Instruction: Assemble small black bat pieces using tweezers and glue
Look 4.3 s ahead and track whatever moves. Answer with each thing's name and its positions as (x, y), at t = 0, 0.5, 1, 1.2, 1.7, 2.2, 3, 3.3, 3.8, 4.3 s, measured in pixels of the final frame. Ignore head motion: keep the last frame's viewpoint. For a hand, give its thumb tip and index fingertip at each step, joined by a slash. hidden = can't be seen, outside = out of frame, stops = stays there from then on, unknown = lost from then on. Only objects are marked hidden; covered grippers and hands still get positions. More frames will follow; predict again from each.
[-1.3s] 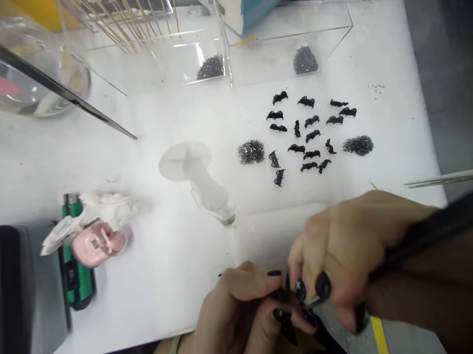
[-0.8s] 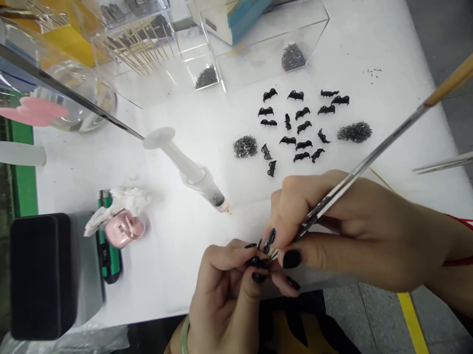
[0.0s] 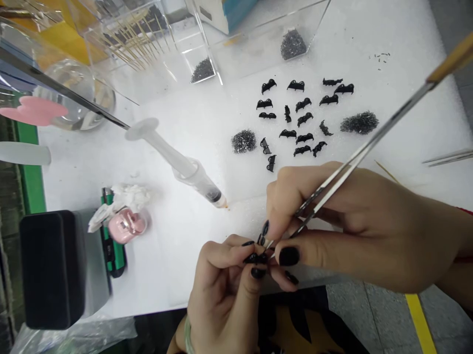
metal tweezers with yellow end: (373, 143) (370, 135) (366, 134) (364, 133) (356, 128) (354, 128) hidden hidden (288, 282) (288, 150)
small black bat piece: (256, 259) (258, 262) (259, 263) (259, 263) (261, 265) (260, 266) (255, 262) (252, 256) (258, 258) (229, 254)
left hand: (255, 261)/(252, 258) (261, 265)/(259, 259) (261, 265)/(258, 261) (260, 265)/(254, 259) (261, 270)/(256, 266) (259, 266)/(256, 263) (252, 266)/(251, 258) (240, 256)/(238, 223) (244, 261)/(236, 209) (220, 259)/(215, 242)
right hand: (274, 245)/(290, 246) (280, 246)/(293, 242) (279, 245)/(301, 247) (279, 243)/(299, 244) (277, 242)/(281, 239) (279, 244)/(299, 239) (279, 212)/(296, 214) (304, 200)/(269, 217) (268, 239)/(255, 253) (297, 158)/(294, 161)

